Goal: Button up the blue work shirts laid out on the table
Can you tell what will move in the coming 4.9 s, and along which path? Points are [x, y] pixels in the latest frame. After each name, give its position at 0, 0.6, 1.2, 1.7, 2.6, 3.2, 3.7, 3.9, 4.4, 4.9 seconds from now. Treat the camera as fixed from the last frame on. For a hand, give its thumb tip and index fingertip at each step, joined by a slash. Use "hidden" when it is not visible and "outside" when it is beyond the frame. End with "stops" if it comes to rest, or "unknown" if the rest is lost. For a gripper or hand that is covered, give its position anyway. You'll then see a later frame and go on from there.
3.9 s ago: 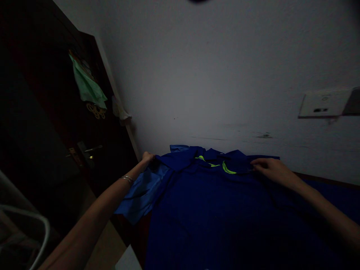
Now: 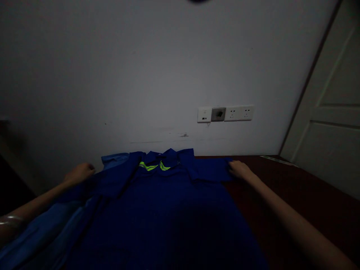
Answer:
left hand: [94, 169]/[93, 171] [108, 185]/[107, 188] [124, 194]/[124, 195] [147, 191]/[147, 193] [151, 183]/[155, 189] [153, 185]/[155, 190] [158, 187]/[157, 189] [158, 187]/[157, 189] [157, 189]/[156, 190] [156, 189]/[154, 190]
right hand: [231, 169]/[230, 169] [246, 168]/[242, 163] [201, 182]/[195, 176] [159, 183]/[158, 185] [160, 185]/[160, 187] [159, 186]/[158, 186] stops

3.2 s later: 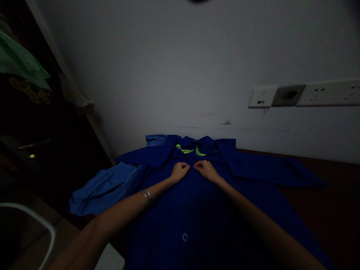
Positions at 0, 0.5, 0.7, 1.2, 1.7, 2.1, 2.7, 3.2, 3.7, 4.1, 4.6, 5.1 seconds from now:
right hand: [195, 167]/[193, 168] [196, 166]/[193, 166] [196, 166]/[193, 166] [195, 166]/[193, 167] [195, 165]/[193, 166] [194, 166]/[192, 167] [192, 168]/[190, 167] [189, 172]/[191, 170] [193, 169]/[191, 168] [196, 168]/[193, 165] [198, 168]/[193, 164] [199, 166]/[194, 163]

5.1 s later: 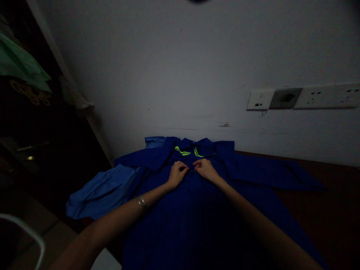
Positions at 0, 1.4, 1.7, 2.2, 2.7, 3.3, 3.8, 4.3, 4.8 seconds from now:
dark blue work shirt: [196, 196] [196, 202] [196, 203] [196, 204] stops
left hand: [188, 168]/[188, 168] [184, 194]/[188, 194] [184, 194]/[188, 195] [184, 194]/[188, 194] [187, 195]/[185, 195] [189, 196]/[186, 197] stops
right hand: [198, 168]/[193, 165] [195, 193]/[191, 191] [193, 196]/[189, 192] [192, 195]/[188, 194] [191, 193]/[189, 190] [191, 192]/[189, 191] [191, 191]/[187, 193] stops

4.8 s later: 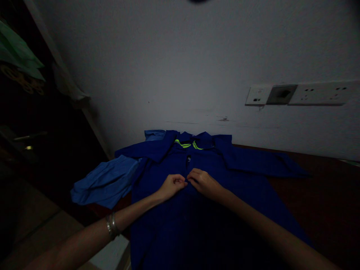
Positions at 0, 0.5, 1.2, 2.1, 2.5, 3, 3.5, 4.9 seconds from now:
left hand: [189, 184]/[185, 185] [187, 184]/[186, 186] [191, 199]/[193, 187] [189, 182]/[191, 181] [188, 182]/[191, 182] [188, 182]/[191, 183] [187, 182]/[191, 183] [188, 179]/[190, 181]

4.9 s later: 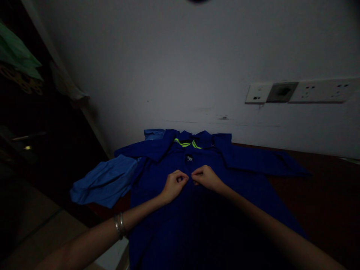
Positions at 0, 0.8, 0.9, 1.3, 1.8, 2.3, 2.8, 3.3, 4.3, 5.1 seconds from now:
left hand: [187, 178]/[189, 180] [186, 177]/[188, 179] [185, 176]/[187, 178] [184, 176]/[185, 174] [190, 180]/[188, 179] [189, 174]/[187, 171] [187, 172]/[188, 173] [188, 174]/[189, 175] [190, 180]/[187, 180] [187, 179]/[184, 179]
right hand: [193, 177]/[191, 181] [193, 175]/[192, 176] [194, 173]/[193, 174] [198, 169]/[196, 170] [201, 150]/[199, 151] [199, 160]/[199, 160] [192, 175]/[190, 172] [191, 177]/[190, 175] stops

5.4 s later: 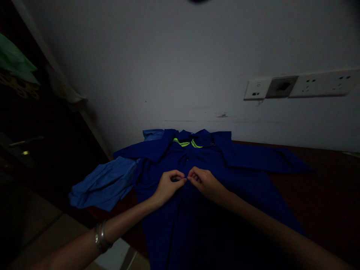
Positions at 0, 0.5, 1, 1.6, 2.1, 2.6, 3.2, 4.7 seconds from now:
left hand: [187, 180]/[185, 179] [184, 179]/[186, 177] [187, 176]/[186, 174] [186, 176]/[186, 170] [187, 176]/[187, 170] [187, 175]/[187, 172] [186, 176]/[182, 173] [190, 178]/[191, 180]
right hand: [190, 178]/[189, 179] [190, 177]/[188, 177] [193, 179]/[186, 177] [193, 178]/[189, 173] [193, 177]/[189, 172] [193, 175]/[190, 171] [189, 177]/[189, 176] [201, 165]/[198, 163]

